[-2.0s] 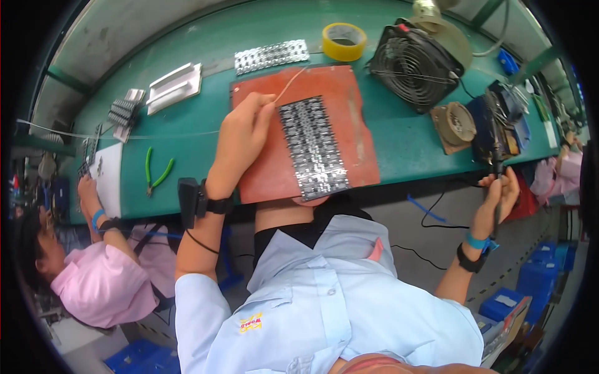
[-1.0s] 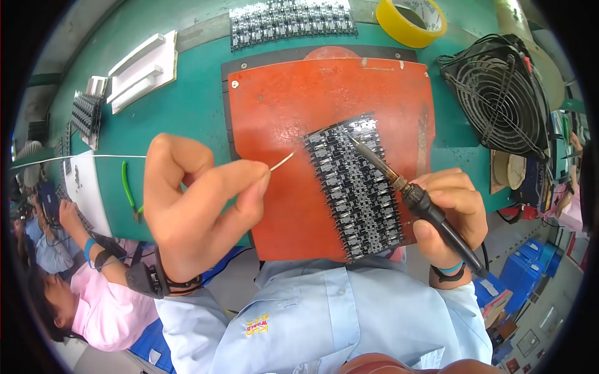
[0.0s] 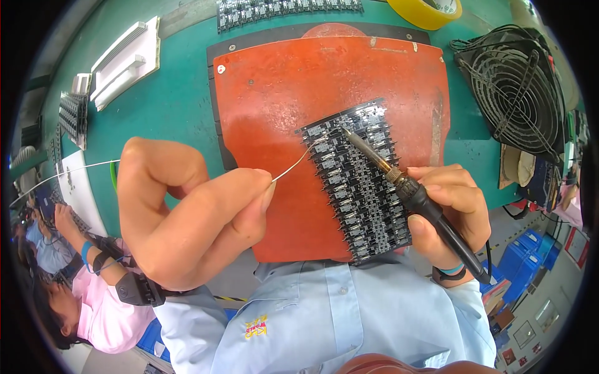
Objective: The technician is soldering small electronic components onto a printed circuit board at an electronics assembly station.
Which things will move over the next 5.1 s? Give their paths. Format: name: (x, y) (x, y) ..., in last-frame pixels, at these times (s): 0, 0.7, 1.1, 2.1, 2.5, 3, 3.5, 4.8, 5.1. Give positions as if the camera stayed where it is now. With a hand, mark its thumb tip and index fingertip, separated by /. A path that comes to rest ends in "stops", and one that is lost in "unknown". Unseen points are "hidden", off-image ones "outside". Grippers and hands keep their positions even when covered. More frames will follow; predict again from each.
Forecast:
black soldering iron: (412, 194) (407, 193) (404, 194) (406, 194) (441, 191) (438, 199) (410, 192) (445, 184) (437, 193)
silver solder wire: (132, 152) (149, 136) (162, 136) (203, 111) (204, 111) (164, 153) (206, 145) (213, 142) (214, 145)
right hand: (402, 217)/(430, 188) (397, 219)/(425, 193) (396, 219)/(422, 196) (404, 225)/(426, 191) (433, 219)/(460, 192) (430, 225)/(458, 201) (405, 218)/(429, 192) (436, 208)/(463, 185) unknown

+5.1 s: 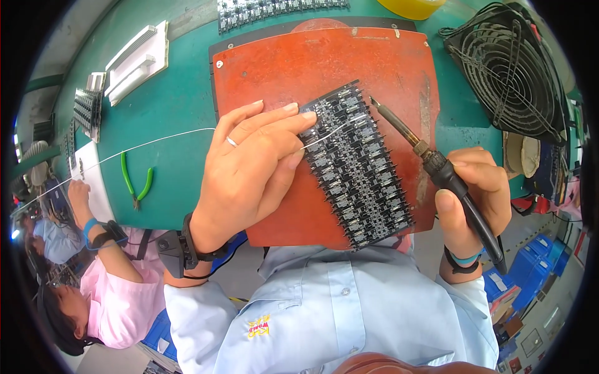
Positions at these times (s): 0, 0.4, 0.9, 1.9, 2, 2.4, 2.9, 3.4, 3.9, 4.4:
black soldering iron: (428, 174) (417, 186) (402, 184) (396, 186) (396, 186) (399, 185) (425, 191) (409, 195) (408, 197) (404, 197)
silver solder wire: (211, 129) (170, 145) (169, 144) (197, 131) (195, 129) (195, 130) (192, 126) (194, 118) (205, 123) (203, 152)
left hand: (293, 148)/(294, 143) (266, 165)/(272, 147) (269, 173)/(273, 157) (293, 169)/(293, 176) (292, 169)/(292, 177) (292, 168)/(292, 175) (293, 166)/(292, 175) (289, 166)/(291, 175) (299, 162)/(305, 162) (299, 173)/(298, 184)

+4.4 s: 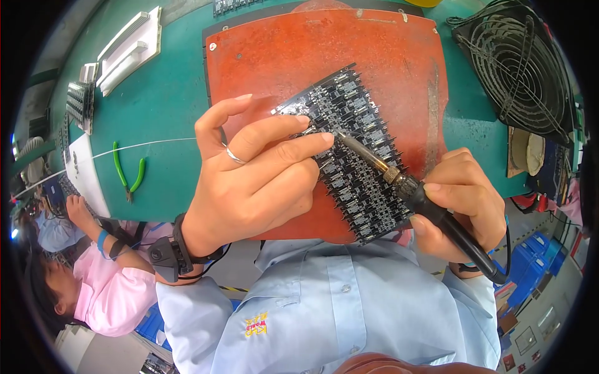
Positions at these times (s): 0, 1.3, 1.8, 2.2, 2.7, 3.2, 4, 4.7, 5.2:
black soldering iron: (409, 191) (414, 189) (429, 198) (418, 202) (410, 207) (404, 207) (408, 207) (429, 213) (417, 220)
silver solder wire: (194, 139) (194, 140) (193, 142) (194, 135) (197, 132) (198, 125) (200, 149) (205, 142) (209, 165)
left hand: (296, 162)/(295, 174) (293, 164)/(292, 177) (296, 166)/(297, 173) (304, 166)/(304, 168) (305, 157)/(311, 161) (301, 156)/(307, 159) (300, 177)/(300, 187) (301, 181)/(296, 189) (296, 179)/(295, 172)
right hand: (411, 212)/(432, 190) (414, 212)/(436, 185) (424, 222)/(448, 194) (415, 224)/(436, 199) (406, 234)/(429, 206) (403, 226)/(424, 207) (407, 227)/(429, 207) (422, 234)/(447, 215) (413, 239)/(437, 220)

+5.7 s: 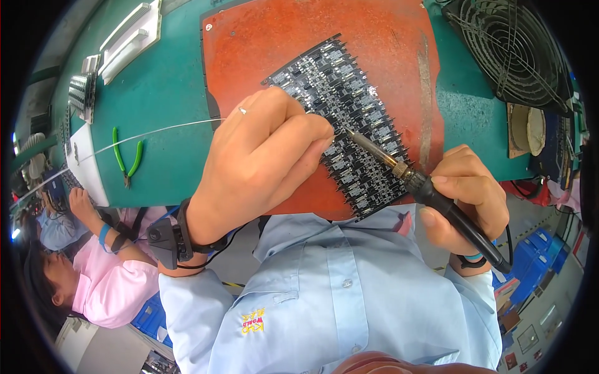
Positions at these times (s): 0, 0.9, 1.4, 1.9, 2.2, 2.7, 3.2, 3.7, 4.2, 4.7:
black soldering iron: (419, 186) (414, 189) (422, 188) (437, 183) (440, 190) (429, 198) (425, 197) stops
silver solder wire: (219, 120) (219, 128) (219, 147) (217, 149) (213, 147) (200, 153) (219, 143) (229, 132) (227, 148) (225, 149)
left hand: (315, 142)/(319, 131) (308, 148)/(311, 145) (311, 163)/(312, 166) (307, 163)/(309, 168) (307, 166)/(309, 167) (298, 149)/(303, 142) (309, 156)/(323, 148) (322, 142)/(337, 136) (318, 166)/(322, 165) (316, 174)/(314, 173)
right hand: (418, 208)/(438, 183) (416, 208)/(436, 189) (420, 207)/(440, 187) (429, 209)/(455, 185) (435, 214)/(459, 190) (426, 219)/(448, 197) (423, 219)/(444, 197) (422, 215)/(442, 194) unknown

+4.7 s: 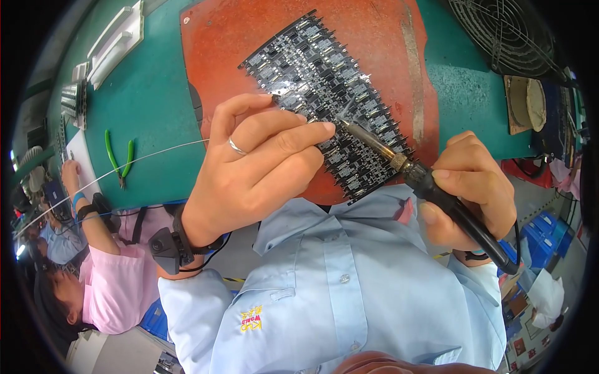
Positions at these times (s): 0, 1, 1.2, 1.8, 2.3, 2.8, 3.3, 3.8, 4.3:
black soldering iron: (418, 179) (430, 190) (425, 188) (424, 186) (420, 193) (422, 191) (432, 189) (436, 193) (434, 201)
silver solder wire: (206, 140) (183, 153) (192, 158) (205, 145) (205, 139) (212, 147) (212, 146) (204, 156) (213, 165)
left hand: (302, 161)/(299, 159) (295, 151)/(285, 150) (299, 145)/(303, 140) (312, 145)/(324, 136) (312, 149)/(319, 142) (311, 171)/(308, 167) (308, 168)/(305, 170) (306, 175)/(301, 173) (311, 160)/(326, 156)
right hand: (421, 201)/(440, 178) (428, 213)/(451, 189) (424, 211)/(445, 187) (425, 210)/(446, 186) (419, 213)/(441, 191) (420, 211)/(441, 191) (426, 213)/(449, 190) (433, 218)/(457, 191) (431, 225)/(454, 201)

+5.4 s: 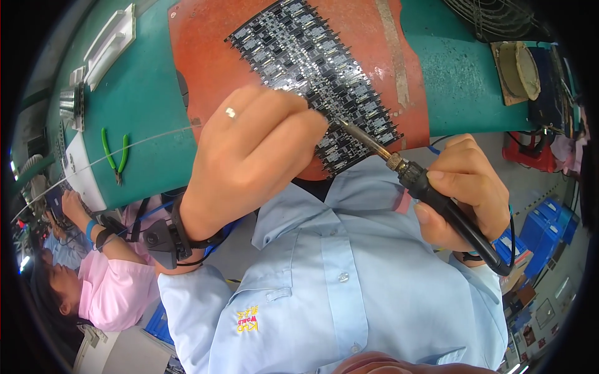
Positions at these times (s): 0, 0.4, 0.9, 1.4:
black soldering iron: (413, 178) (413, 180) (415, 181) (436, 177)
silver solder wire: (199, 125) (207, 135) stops
left hand: (303, 133)/(316, 121) (305, 159)/(305, 154) (297, 156)/(304, 152) (294, 157)/(303, 155)
right hand: (415, 202)/(436, 177) (413, 204)/(435, 182) (412, 203)/(435, 182) (424, 206)/(454, 178)

